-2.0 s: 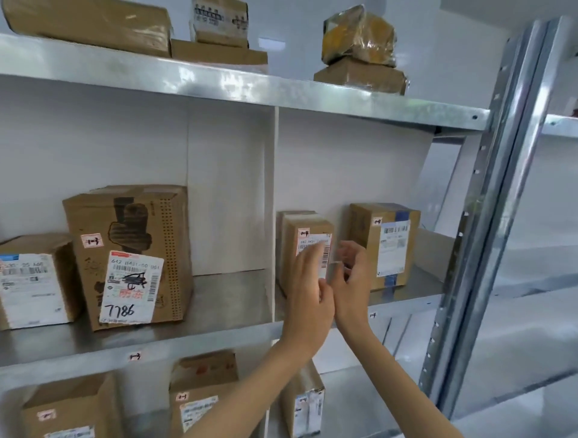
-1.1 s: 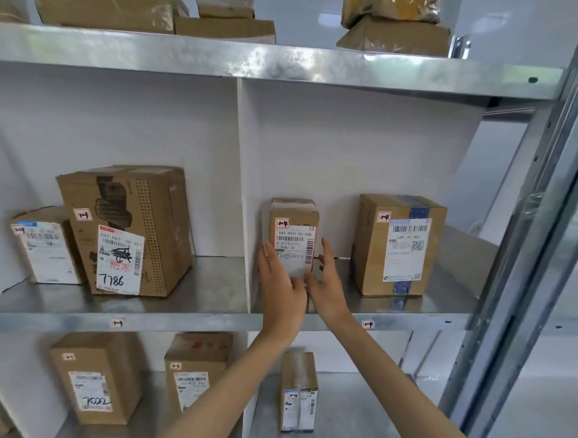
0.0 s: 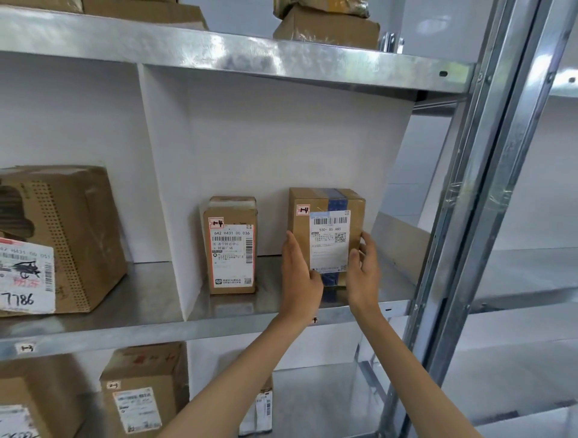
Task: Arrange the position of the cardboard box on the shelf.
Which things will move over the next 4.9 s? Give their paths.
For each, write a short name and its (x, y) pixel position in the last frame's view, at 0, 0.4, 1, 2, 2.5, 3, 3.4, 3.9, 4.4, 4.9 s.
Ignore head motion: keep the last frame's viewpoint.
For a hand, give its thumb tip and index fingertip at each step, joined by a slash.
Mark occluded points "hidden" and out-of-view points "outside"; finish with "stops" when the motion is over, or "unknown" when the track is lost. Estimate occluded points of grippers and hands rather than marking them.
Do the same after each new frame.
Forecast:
small box with clear tape: (258, 406) (258, 406) (258, 406) (258, 406) (252, 380) (251, 382) (247, 394) stops
left hand: (312, 268)/(287, 229) (300, 273)/(288, 232) (218, 379)/(233, 345) (237, 422)/(231, 390) (242, 415)/(229, 377) (234, 404)/(226, 371) outside/(216, 431) outside outside/(66, 409) (88, 423)/(90, 381)
right hand: (355, 248)/(360, 230) (361, 258)/(371, 237) (322, 362)/(311, 342) (285, 409)/(281, 379) (270, 391)/(265, 371) (270, 388)/(273, 372) (255, 435)/(248, 422) outside (148, 435)/(142, 410) (158, 399)/(183, 365)

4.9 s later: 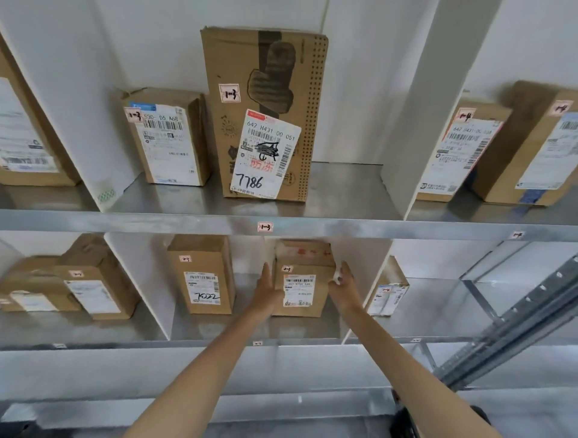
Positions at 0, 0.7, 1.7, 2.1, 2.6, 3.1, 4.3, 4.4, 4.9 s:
cardboard box marked 7022: (202, 274) (202, 274) (209, 273) (245, 275) (250, 274) stops
left hand: (281, 294)/(267, 263) (294, 290)/(280, 263) (189, 276)/(188, 251) (223, 279)/(227, 253) (235, 279)/(235, 253) (210, 287)/(207, 268) (7, 326)/(25, 308) (8, 313)/(22, 295) (71, 291)/(74, 263)
right hand: (331, 284)/(342, 261) (334, 279)/(341, 259) (224, 285)/(224, 256) (258, 284)/(260, 253) (252, 286)/(269, 257) (267, 305)/(260, 297) (49, 332)/(40, 325) (57, 315)/(53, 306) (88, 286)/(92, 265)

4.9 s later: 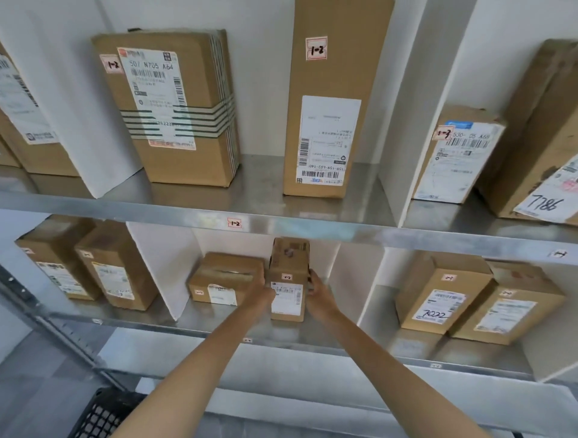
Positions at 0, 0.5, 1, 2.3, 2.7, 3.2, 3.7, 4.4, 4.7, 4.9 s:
narrow upright box with printed top: (289, 280) (308, 281) stops
low flat taped box: (225, 280) (225, 280) (225, 280) (241, 279) (246, 280) stops
left hand: (277, 292)/(272, 265) (292, 288)/(294, 264) (268, 288)/(269, 264) (209, 286)/(215, 271) (213, 282)/(217, 269) (204, 270)/(210, 269) (130, 289)/(147, 290) (58, 281)/(58, 265) (93, 289)/(93, 260) (101, 285)/(98, 260)
right hand: (305, 291)/(301, 269) (321, 291)/(315, 266) (312, 314)/(312, 310) (261, 299)/(268, 275) (254, 290)/(264, 278) (242, 276)/(246, 262) (176, 291)/(169, 287) (103, 279)/(103, 264) (96, 278)/(109, 260) (105, 280)/(119, 258)

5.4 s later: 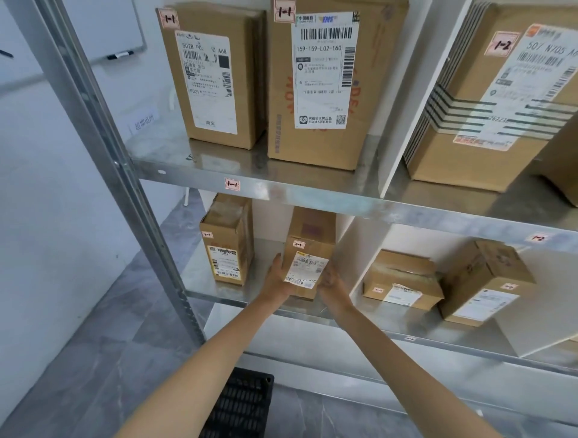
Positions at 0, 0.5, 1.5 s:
slim box with yellow-edged label: (228, 239) (228, 239) (258, 242)
left hand: (302, 281)/(285, 252) (219, 274)/(221, 262) (242, 264)/(243, 235)
right hand: (315, 288)/(318, 261) (273, 269)/(272, 252) (266, 269)/(263, 239)

